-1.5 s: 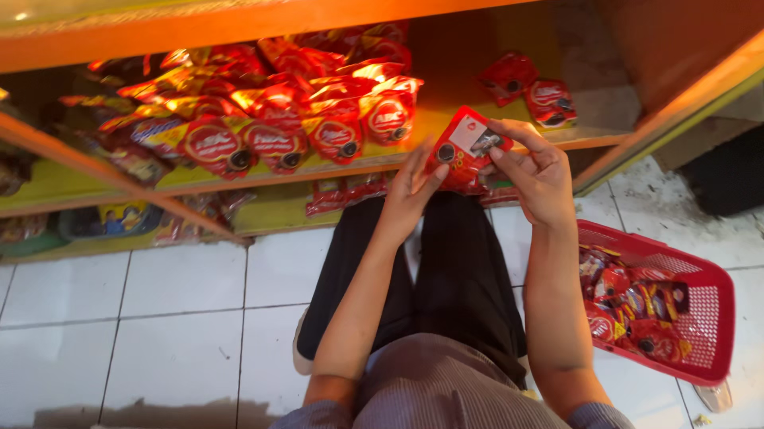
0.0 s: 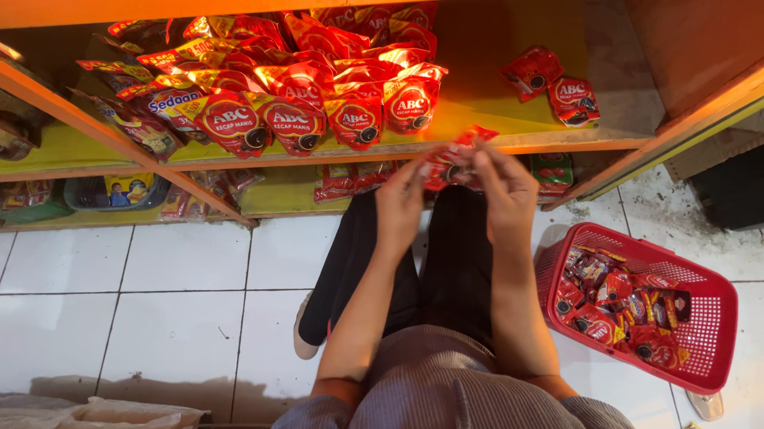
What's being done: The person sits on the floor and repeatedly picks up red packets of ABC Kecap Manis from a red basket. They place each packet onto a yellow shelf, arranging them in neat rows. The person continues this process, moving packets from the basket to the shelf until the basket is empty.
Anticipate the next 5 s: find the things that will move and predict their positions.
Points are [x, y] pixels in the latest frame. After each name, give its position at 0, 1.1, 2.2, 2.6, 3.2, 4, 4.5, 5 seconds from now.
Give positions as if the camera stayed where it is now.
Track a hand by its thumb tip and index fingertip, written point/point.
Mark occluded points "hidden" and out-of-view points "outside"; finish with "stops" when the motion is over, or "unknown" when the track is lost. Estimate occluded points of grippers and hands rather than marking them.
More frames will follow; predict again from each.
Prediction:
red ABC soy sauce packet: [454, 161] [434, 143] [413, 112] [409, 103] [413, 94] [421, 100] stops
red ABC soy sauce packet: [574, 101] [574, 101] [574, 101] [574, 101] [574, 101] [574, 101] [554, 126] [487, 146]
left hand: [429, 166]/[432, 149] [417, 167]/[423, 158] [378, 138]/[380, 122] [385, 145]/[383, 128] [391, 149]/[391, 134] [499, 166]/[503, 146] [509, 158]/[513, 145] [472, 150]/[474, 126]
right hand: [483, 159]/[477, 143] [463, 170]/[461, 171] [428, 117]/[433, 115] [392, 127]/[429, 107] [395, 117]/[434, 89] [540, 142]/[556, 132] [535, 158]/[543, 143] [517, 162]/[536, 144]

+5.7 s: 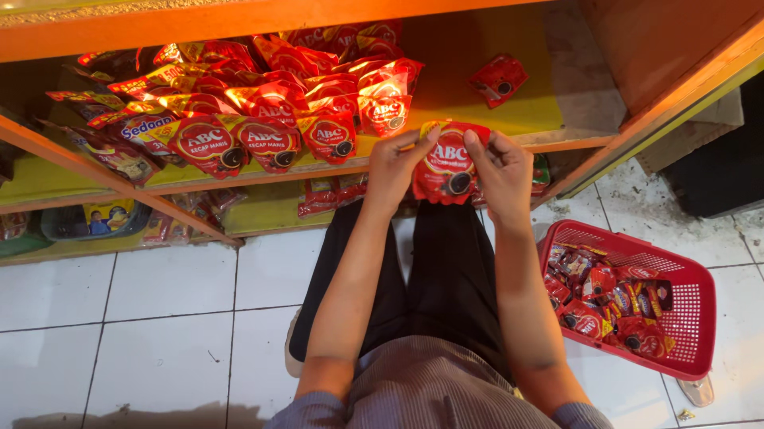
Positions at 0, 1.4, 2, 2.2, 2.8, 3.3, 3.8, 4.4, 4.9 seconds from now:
red ABC soy sauce packet: [450, 162] [441, 129] [429, 150] [431, 159] [416, 168] [382, 129] [375, 114] [378, 119] [378, 119]
red ABC soy sauce packet: [500, 80] [500, 80] [500, 80] [500, 80] [500, 80] [500, 80] [500, 80] [500, 80] [483, 114]
left hand: [433, 137]/[437, 135] [418, 157]/[420, 161] [422, 140]/[418, 144] [422, 145]/[422, 140] [410, 150]/[395, 161] [347, 159]/[350, 146] [356, 163]/[360, 150] [398, 163]/[403, 151] [412, 177]/[411, 163]
right hand: [472, 137]/[465, 138] [466, 155]/[463, 147] [448, 129]/[442, 128] [435, 145]/[432, 139] [428, 170]/[429, 163] [394, 130]/[399, 128] [365, 138]/[396, 115] [438, 130]/[457, 111] [469, 150]/[482, 126]

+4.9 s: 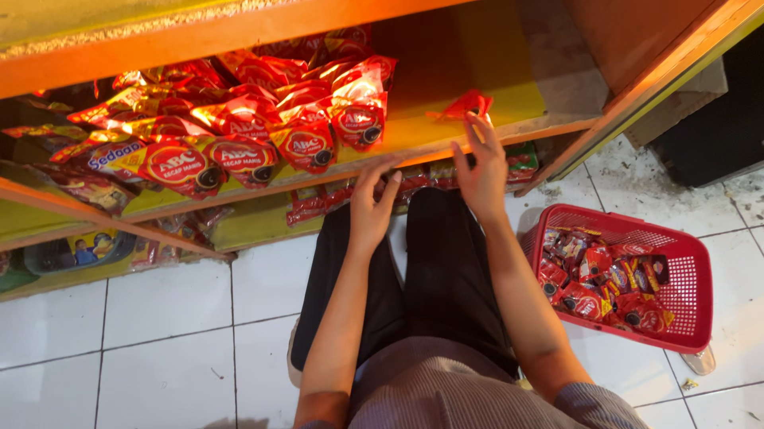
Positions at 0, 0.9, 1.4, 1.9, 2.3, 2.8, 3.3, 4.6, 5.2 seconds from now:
red ABC soy sauce packet: [466, 108] [406, 166] [361, 129] [359, 130] [360, 115] [363, 97] [366, 100] [352, 93] hidden
left hand: [399, 178]/[397, 163] [399, 188]/[381, 156] [347, 178]/[323, 150] [347, 177]/[323, 147] [329, 160]/[321, 135] [331, 162]/[322, 138] [331, 163]/[322, 144] [370, 182]/[354, 159] [534, 276]/[552, 246]
right hand: [454, 146]/[466, 120] [423, 166]/[419, 168] [358, 145]/[380, 134] [351, 151]/[382, 124] [348, 135]/[381, 107] [349, 119]/[382, 88] [350, 124]/[383, 96] [367, 157]/[375, 124] [555, 264]/[577, 248]

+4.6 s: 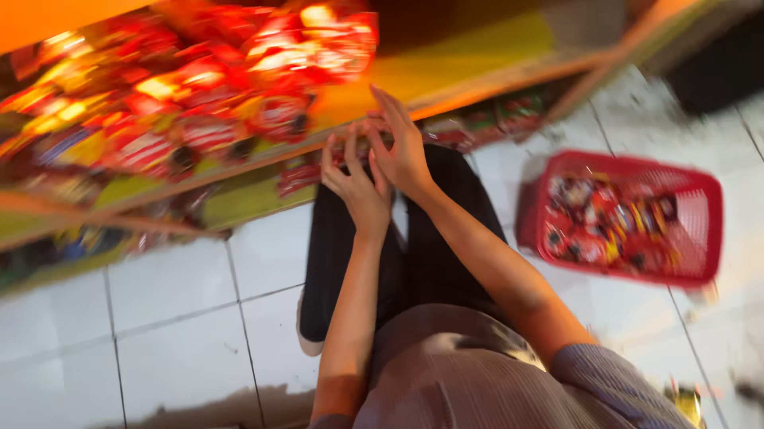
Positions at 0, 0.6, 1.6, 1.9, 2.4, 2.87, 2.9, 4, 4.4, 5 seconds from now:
left hand: [373, 153]/[352, 129] [555, 238]/[575, 205] [558, 255]/[560, 204] [555, 258]/[558, 205] [553, 256]/[559, 203] [548, 249]/[576, 225] [550, 246]/[579, 225] [543, 261]/[565, 240] [555, 255]/[564, 239] [558, 241]/[573, 213]
right hand: [368, 126]/[373, 87] [578, 223]/[603, 205] [559, 231]/[571, 218] [533, 215]/[548, 192] [530, 221]/[541, 199] [553, 238]/[575, 223] [556, 246]/[580, 228] [566, 250]/[577, 218] [566, 250]/[584, 224] [592, 242]/[600, 237]

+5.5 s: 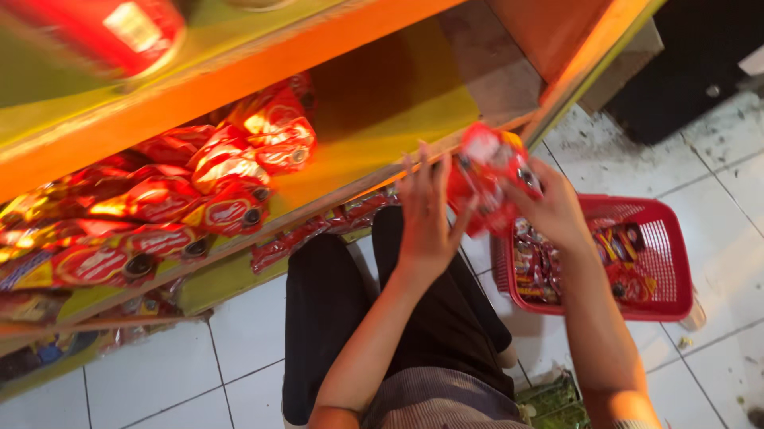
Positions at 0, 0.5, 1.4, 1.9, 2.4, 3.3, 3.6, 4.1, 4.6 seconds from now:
bunch of red sauce packets: [489, 179] [395, 127] [385, 122] stops
red ABC soy sauce packet: hidden hidden [424, 136] [379, 195] [346, 211] [343, 214] [326, 210] [296, 166] [283, 156]
left hand: [474, 200]/[441, 157] [400, 176]/[386, 139] [381, 174]/[394, 138] [377, 167]/[383, 150] [332, 179]/[337, 172] [339, 199]/[332, 185] [314, 194]/[315, 191] [282, 206]/[266, 184] [310, 209]/[284, 179]
right hand: [506, 186]/[506, 167] [412, 124]/[436, 111] [430, 140]/[436, 132] [413, 175]/[417, 147] [384, 183]/[374, 175] [374, 174]/[366, 174] [359, 192]/[362, 187] [327, 150]/[330, 145] [284, 171]/[311, 147]

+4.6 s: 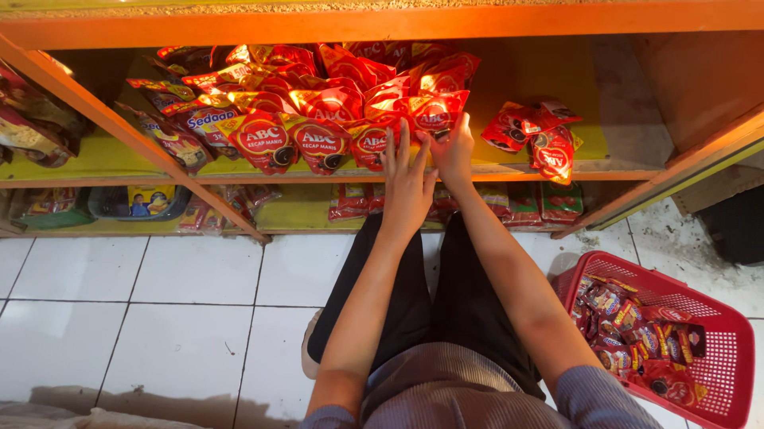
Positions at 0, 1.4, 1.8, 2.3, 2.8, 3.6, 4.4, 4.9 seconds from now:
red ABC soy sauce packet: [553, 154] [562, 150] [546, 162] [520, 157] [478, 189] [474, 156] [472, 182] [482, 198]
left hand: [436, 172]/[430, 136] [517, 200]/[521, 155] [530, 183]/[525, 149] [511, 152]/[511, 144] [482, 168]/[475, 159] [457, 175]/[456, 155] [463, 208]/[453, 177] [472, 203]/[471, 183]
right hand: [417, 132]/[450, 120] [540, 169]/[559, 160] [540, 176]/[550, 177] [530, 185]/[530, 170] [506, 188]/[497, 186] [497, 178]/[482, 179] [487, 192]/[485, 190] [500, 186]/[496, 184]

